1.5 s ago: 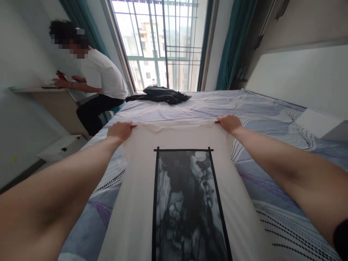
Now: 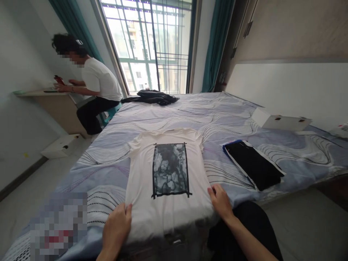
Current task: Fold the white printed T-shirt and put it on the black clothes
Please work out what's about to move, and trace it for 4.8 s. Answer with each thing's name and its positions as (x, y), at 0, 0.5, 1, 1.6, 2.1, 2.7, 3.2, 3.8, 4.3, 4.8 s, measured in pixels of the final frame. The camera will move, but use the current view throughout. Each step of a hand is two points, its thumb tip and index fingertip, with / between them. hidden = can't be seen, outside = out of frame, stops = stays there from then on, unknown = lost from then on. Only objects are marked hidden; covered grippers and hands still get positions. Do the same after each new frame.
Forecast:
white printed T-shirt: (170, 181) (178, 186) (176, 183) (176, 180) (176, 180) (176, 177) (175, 169) stops
left hand: (128, 203)/(127, 208) (113, 220)/(111, 227) (170, 171)/(168, 162) (163, 142)/(161, 137) (156, 132)/(156, 132) (153, 131)/(153, 132) stops
right hand: (211, 186)/(209, 188) (226, 187)/(226, 183) (173, 171)/(175, 160) (171, 141)/(175, 136) (180, 128)/(182, 126) (195, 128)/(197, 131) (199, 130)/(202, 132) (200, 133)/(203, 136) (207, 132)/(208, 133) (183, 140)/(186, 135)

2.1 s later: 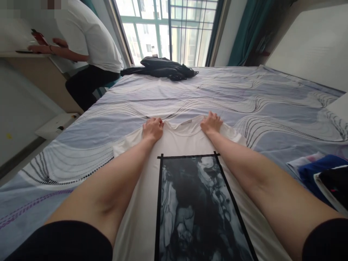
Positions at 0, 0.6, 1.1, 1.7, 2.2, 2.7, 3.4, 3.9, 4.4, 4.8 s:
white printed T-shirt: (193, 214) (194, 208) (192, 197) (191, 198) (194, 199) (189, 199) (190, 224) (191, 224) stops
left hand: (162, 122)/(162, 122) (158, 121)/(157, 122) (158, 121)/(156, 121) (157, 120)/(157, 121) (158, 120)/(157, 121) (158, 120)/(156, 121) (125, 141)/(114, 143) unknown
right hand: (203, 118)/(205, 115) (230, 121)/(232, 126) (244, 126)/(250, 132) (247, 135)/(253, 140) (262, 134)/(266, 136) (213, 144)/(215, 134) (205, 149)/(210, 137) unknown

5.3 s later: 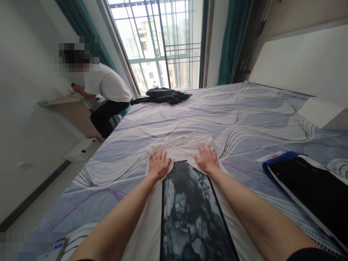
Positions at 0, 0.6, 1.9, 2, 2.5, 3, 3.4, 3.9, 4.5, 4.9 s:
white printed T-shirt: (189, 210) (191, 208) (192, 260) (191, 258) outside (192, 236) (184, 206) (179, 212) (182, 211) (180, 218)
left hand: (170, 158)/(167, 151) (168, 142)/(166, 138) (137, 233)/(136, 225) outside (139, 205)/(134, 216) (143, 159)/(142, 164) (151, 164)/(143, 170) (124, 212)/(126, 215) (121, 245)/(116, 250) outside
right hand: (195, 155)/(199, 146) (191, 139)/(194, 133) (245, 200)/(244, 195) (266, 260)/(260, 259) (236, 206)/(242, 212) (221, 149)/(220, 151) (213, 161)/(220, 157) (239, 210)/(239, 213) (249, 239)/(253, 233) (262, 251)/(263, 253)

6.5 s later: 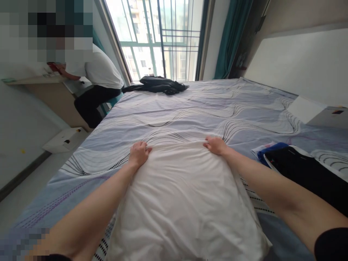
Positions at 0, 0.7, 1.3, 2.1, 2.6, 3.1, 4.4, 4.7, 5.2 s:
white printed T-shirt: (184, 199) (188, 246) (184, 223) (182, 233) (182, 229) (177, 235) (236, 228) (230, 222) (211, 223)
left hand: (149, 148)/(147, 146) outside (160, 206)/(159, 187) (149, 221)/(156, 196) (148, 215)/(147, 193) (123, 206)/(116, 208) (168, 218)/(167, 216) (200, 207)/(194, 199) (195, 203)/(195, 183)
right hand: (204, 144)/(206, 141) (264, 251)/(258, 248) (199, 201)/(201, 181) (158, 222)/(162, 193) (226, 200)/(228, 181) outside/(171, 223) (270, 231)/(262, 213) (251, 217)/(258, 198) (197, 205)/(193, 185)

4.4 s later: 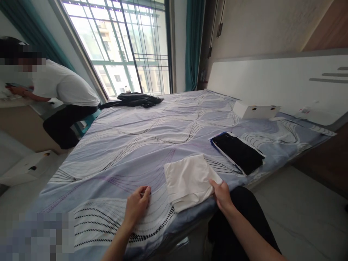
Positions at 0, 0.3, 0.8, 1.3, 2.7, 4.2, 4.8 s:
white printed T-shirt: (191, 181) (187, 180) (178, 184) (175, 186) (231, 140) (236, 151) (236, 151)
left hand: (150, 186)/(151, 189) (171, 177)/(168, 175) (169, 176)/(168, 165) (157, 183)/(152, 172) (227, 125)/(224, 121) (180, 169)/(180, 160) outside/(26, 255)
right hand: (209, 177)/(209, 173) (202, 175)/(208, 165) (169, 175)/(167, 166) (185, 169)/(189, 160) (250, 146)/(250, 146) (212, 147)/(211, 142) unknown

